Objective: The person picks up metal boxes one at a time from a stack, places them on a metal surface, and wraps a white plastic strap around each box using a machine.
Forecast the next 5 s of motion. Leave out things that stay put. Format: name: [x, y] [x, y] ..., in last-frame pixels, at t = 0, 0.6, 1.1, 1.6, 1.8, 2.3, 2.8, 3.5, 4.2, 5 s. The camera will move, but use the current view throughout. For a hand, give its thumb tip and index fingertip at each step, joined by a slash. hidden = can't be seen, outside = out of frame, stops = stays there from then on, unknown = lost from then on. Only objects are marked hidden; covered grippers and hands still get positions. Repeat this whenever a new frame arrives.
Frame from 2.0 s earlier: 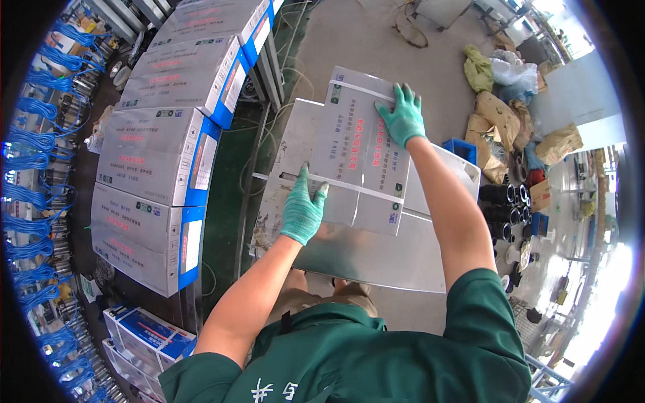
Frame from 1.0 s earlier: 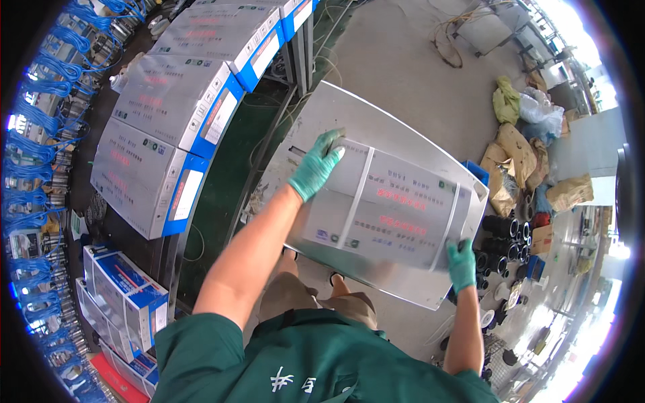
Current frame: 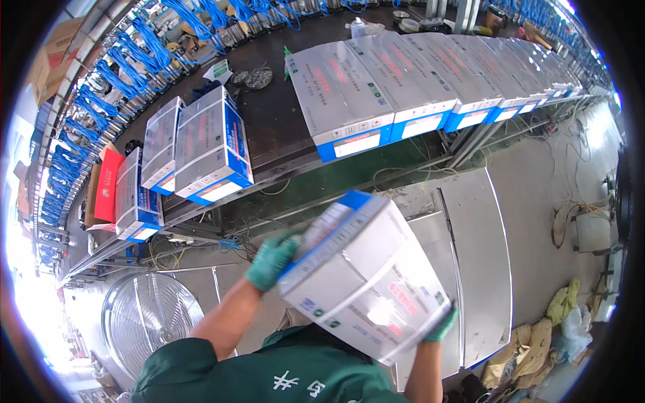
silver and blue printed box: [365, 277] [249, 130] [258, 108] [275, 116] stops
silver and blue printed box: [340, 97] [340, 97] [340, 97] [344, 109] [348, 118] [410, 227] [435, 299] [432, 253] [417, 255] [441, 281]
white plastic strap: hidden hidden hidden hidden hidden hidden hidden hidden [455, 309] [558, 316]
left hand: [301, 241]/[308, 228] [205, 77]/[218, 83] [278, 74]/[275, 73] [316, 69]/[303, 62] [326, 76]/[310, 70] [352, 174]/[338, 170] [368, 288]/[367, 267] [349, 257]/[358, 235] [343, 244]/[363, 216] [475, 304]/[486, 298]
right hand: [455, 302]/[438, 290] [343, 191]/[331, 177] [337, 179]/[337, 181] [388, 165]/[368, 155] [394, 180]/[375, 165] [471, 287]/[451, 271] [489, 331]/[483, 321] [489, 269]/[491, 271] [461, 324]/[469, 319] [521, 291]/[518, 289]

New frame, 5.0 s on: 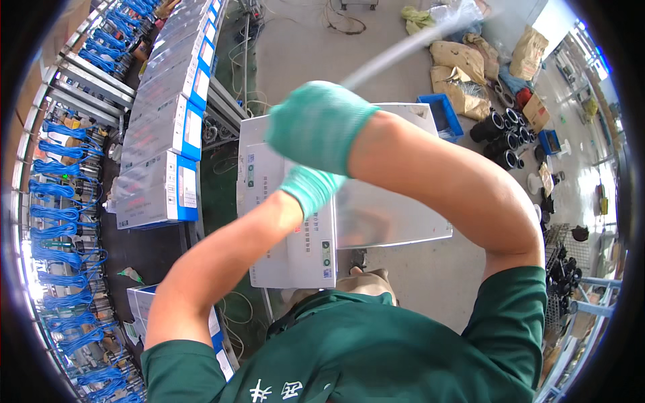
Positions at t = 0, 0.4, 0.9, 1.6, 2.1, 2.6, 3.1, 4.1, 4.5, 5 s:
silver and blue printed box: [290, 227] [280, 217] [301, 213] [302, 212] [303, 212] [303, 211] [303, 213] [288, 203] [287, 143] [287, 138]
white plastic strap: [378, 65] [248, 166] [209, 157] [276, 161] [286, 161] [303, 164] [296, 162] [282, 146] [284, 95] [283, 90]
left hand: [343, 174]/[343, 157] [193, 172]/[197, 159] [144, 170]/[140, 168] [241, 177]/[242, 180] [254, 174]/[256, 177] [270, 182]/[271, 172] [272, 261]/[269, 250] [256, 253]/[266, 248] [242, 186]/[253, 187] [246, 181]/[246, 181]
right hand: [313, 138]/[312, 141] [317, 111]/[321, 95] [319, 144]/[346, 132] [325, 145]/[349, 135] [326, 145]/[349, 134] [324, 144]/[346, 133] [320, 144]/[343, 135] [336, 247]/[339, 236] [320, 180]/[327, 175] [408, 167]/[405, 168]

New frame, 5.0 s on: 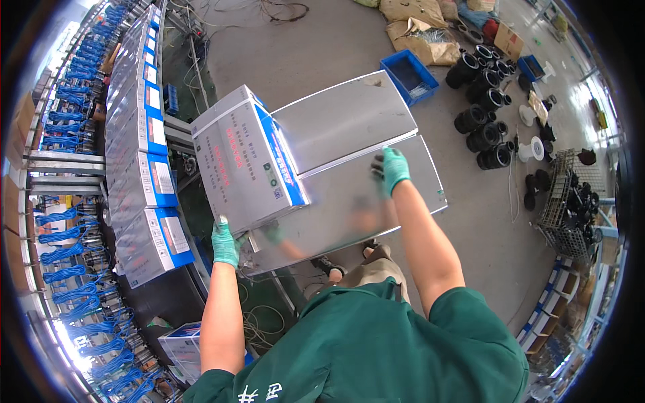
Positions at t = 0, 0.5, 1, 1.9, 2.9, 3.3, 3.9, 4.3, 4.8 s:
silver and blue printed box: [245, 159] [242, 162] [220, 168] [251, 152] [260, 150] [254, 153] [247, 155] [248, 158] [304, 175]
white plastic strap: [222, 116] [219, 117] [201, 128] [209, 125] [212, 123] [209, 124] [206, 124] [206, 127] [298, 130]
white plastic strap: [363, 152] [363, 105] [219, 203] [209, 189] [262, 178] [265, 180] [265, 182] [268, 184] [290, 201]
left hand: [221, 214]/[224, 211] [233, 212]/[216, 199] [199, 213]/[199, 200] [198, 213]/[202, 210] [240, 200]/[242, 199] [243, 206]/[244, 196] [243, 202]/[226, 199] [239, 204]/[221, 202] [243, 200]/[234, 192]
right hand: [379, 146]/[377, 147] [313, 142]/[303, 124] [227, 193]/[216, 186] [269, 155]/[293, 132] [278, 153]/[296, 132] [277, 154]/[297, 132] [258, 136]/[259, 104] [227, 110]/[232, 90] [337, 113]/[351, 106]

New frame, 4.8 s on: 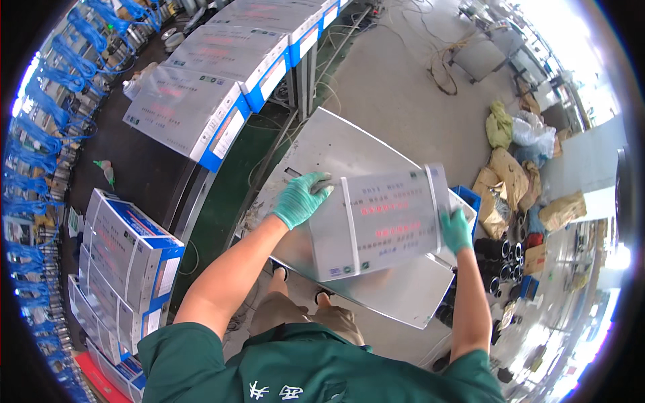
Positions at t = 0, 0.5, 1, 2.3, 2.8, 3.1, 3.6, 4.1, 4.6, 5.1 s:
silver and blue printed box: [380, 222] [373, 267] [306, 256] [141, 182] [146, 184] stops
silver and blue printed box: [184, 114] [184, 114] [184, 114] [184, 114] [190, 118] [216, 128] [298, 177] [370, 231] [342, 238] [317, 237]
white plastic strap: [434, 207] [422, 294] hidden hidden hidden hidden hidden hidden hidden hidden
white plastic strap: [351, 226] [350, 259] hidden hidden hidden hidden hidden hidden hidden hidden
left hand: [329, 189]/[326, 173] [298, 256]/[296, 257] [210, 271]/[217, 256] [114, 151]/[112, 150] [152, 104]/[143, 108] [169, 113]/[153, 112] [243, 130]/[229, 127] [388, 172]/[385, 149] [355, 173]/[360, 156] [309, 186]/[309, 158]
right hand: [442, 212]/[450, 216] [456, 243]/[437, 244] [402, 248]/[374, 235] [199, 192]/[213, 165] [258, 138]/[258, 147] [287, 129]/[269, 128] [381, 203]/[365, 194] [349, 314]/[342, 315] [346, 300]/[382, 274] [340, 295]/[360, 266]

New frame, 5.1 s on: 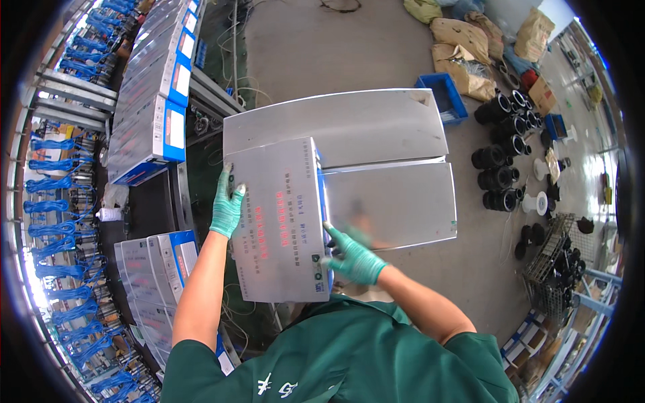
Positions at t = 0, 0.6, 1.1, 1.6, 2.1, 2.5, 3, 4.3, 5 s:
silver and blue printed box: [278, 220] [280, 220] [280, 220] [283, 220] [290, 221] [289, 220] [289, 220] [263, 214] [280, 219]
white plastic strap: [388, 165] [365, 162] [244, 182] [206, 187] [223, 152] [258, 153] [263, 150] [249, 156] [263, 164]
left hand: [243, 185]/[229, 165] [263, 191]/[268, 171] [212, 186]/[214, 172] [141, 207]/[136, 206] [205, 171]/[211, 172] [223, 179]/[227, 183] [226, 176]/[229, 178] [249, 192]/[261, 193] [251, 246]/[264, 245]
right hand: [330, 256]/[334, 218] [387, 162]/[379, 155] [180, 79]/[161, 74] [298, 147]/[329, 126] [310, 135]/[338, 121] [314, 138]/[340, 124] [313, 138]/[338, 125] [290, 140]/[317, 125] [322, 224]/[321, 217]

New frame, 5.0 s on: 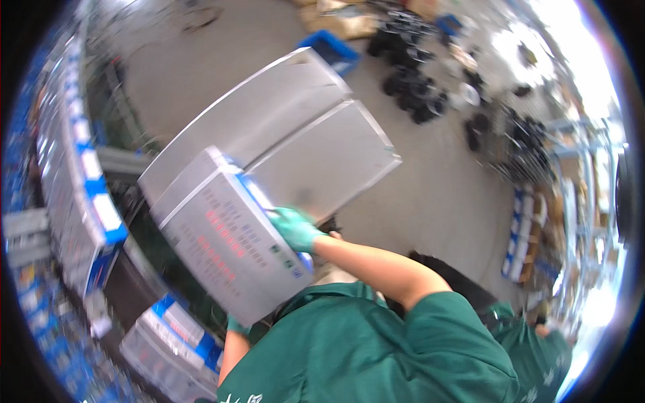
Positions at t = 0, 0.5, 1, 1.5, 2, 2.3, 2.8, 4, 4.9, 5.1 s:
silver and blue printed box: [234, 237] [229, 223] [185, 166] [188, 160] [181, 165] [181, 165] [196, 158] [184, 158] [183, 164] [181, 163]
white plastic strap: [190, 196] [189, 172] [156, 122] [158, 121] [155, 122] [155, 122] [160, 119] [155, 124] stops
white plastic strap: hidden [275, 148] [275, 148] [304, 129] [266, 57] [210, 186] [161, 231] [195, 199] [184, 194] [184, 194]
left hand: [226, 277]/[238, 269] [222, 285]/[232, 273] [180, 241]/[190, 241] [202, 214]/[174, 197] [224, 209]/[203, 187] [188, 199]/[177, 187] [113, 285]/[112, 283] [178, 229]/[181, 222] [215, 190]/[221, 182] [213, 192]/[220, 185]
right hand: [271, 218]/[268, 214] [292, 223]/[277, 233] [226, 197]/[240, 172] [316, 113]/[316, 111] [211, 165]/[194, 148] [154, 237]/[143, 229] [216, 158]/[235, 133] [213, 168]/[226, 157] [203, 166]/[224, 140] [201, 166]/[223, 140]

